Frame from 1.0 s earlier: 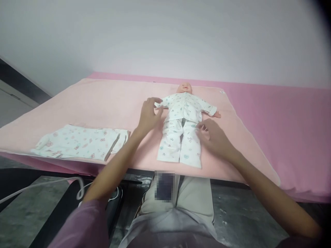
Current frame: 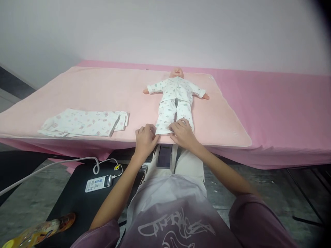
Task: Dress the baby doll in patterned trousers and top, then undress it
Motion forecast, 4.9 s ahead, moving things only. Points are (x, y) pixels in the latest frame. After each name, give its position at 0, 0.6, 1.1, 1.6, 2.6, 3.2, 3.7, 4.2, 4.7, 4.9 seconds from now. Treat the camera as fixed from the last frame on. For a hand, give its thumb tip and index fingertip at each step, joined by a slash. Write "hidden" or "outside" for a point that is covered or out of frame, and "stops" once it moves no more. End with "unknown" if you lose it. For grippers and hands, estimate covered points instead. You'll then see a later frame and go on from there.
left hand: (156, 134)/(155, 130) (166, 138)/(165, 130) (177, 137)/(180, 134) (172, 85)/(171, 82) (162, 94)/(161, 101) (169, 91)/(169, 84) unknown
right hand: (171, 132)/(169, 131) (193, 136)/(194, 131) (195, 139)/(195, 134) (180, 85)/(182, 83) (189, 97)/(191, 104) (186, 95)/(187, 83) (191, 144)/(187, 142) (168, 154)/(173, 154) (171, 150)/(173, 154) (170, 151)/(173, 154)

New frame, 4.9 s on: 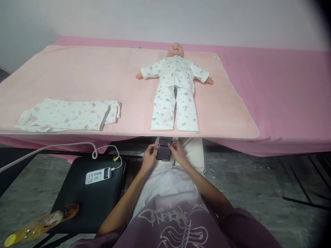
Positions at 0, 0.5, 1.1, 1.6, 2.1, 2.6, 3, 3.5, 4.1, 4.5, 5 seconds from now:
dark smartphone: (164, 149) (164, 148) (165, 147) (167, 147) (175, 145) (181, 146) stops
left hand: (159, 146)/(159, 146) (159, 147)/(159, 148) (160, 144)/(159, 146) (160, 145)/(161, 147) (169, 140)/(171, 140) (179, 143)/(179, 138) (181, 144)/(180, 139) (178, 142)/(180, 139) stops
right hand: (169, 144)/(172, 146) (171, 145)/(172, 146) (171, 142)/(173, 143) (174, 140)/(171, 144) (180, 140)/(178, 136) (184, 145)/(185, 139) (183, 147)/(183, 137) stops

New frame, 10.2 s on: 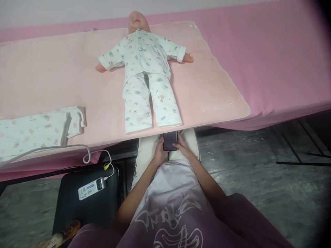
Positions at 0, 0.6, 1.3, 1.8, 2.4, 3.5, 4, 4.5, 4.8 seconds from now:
left hand: (164, 139)/(167, 134) (166, 138)/(168, 134) (165, 138)/(167, 134) (165, 138)/(167, 133) (165, 138)/(167, 134) (167, 139)/(168, 133) (171, 143)/(168, 133) (169, 142)/(169, 134) (168, 140)/(169, 134)

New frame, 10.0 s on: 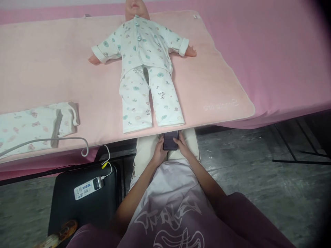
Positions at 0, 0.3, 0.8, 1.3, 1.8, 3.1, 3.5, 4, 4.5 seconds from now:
dark smartphone: (171, 141) (170, 140) (170, 140) (170, 141) (169, 141) (169, 141) (170, 141) (169, 142) (150, 145)
left hand: (165, 138)/(168, 134) (164, 137)/(167, 134) (164, 138)/(167, 134) (166, 140)/(168, 133) (167, 142)/(167, 132) (168, 143)/(167, 132) (169, 144)/(167, 131) (167, 143)/(166, 132) (141, 140)/(144, 136)
right hand: (172, 138)/(171, 131) (173, 140)/(171, 130) (174, 139)/(171, 130) (173, 141)/(171, 130) (169, 143)/(170, 127) (173, 140)/(170, 129) (174, 141)/(171, 128) (170, 143)/(169, 128) (156, 134)/(158, 141)

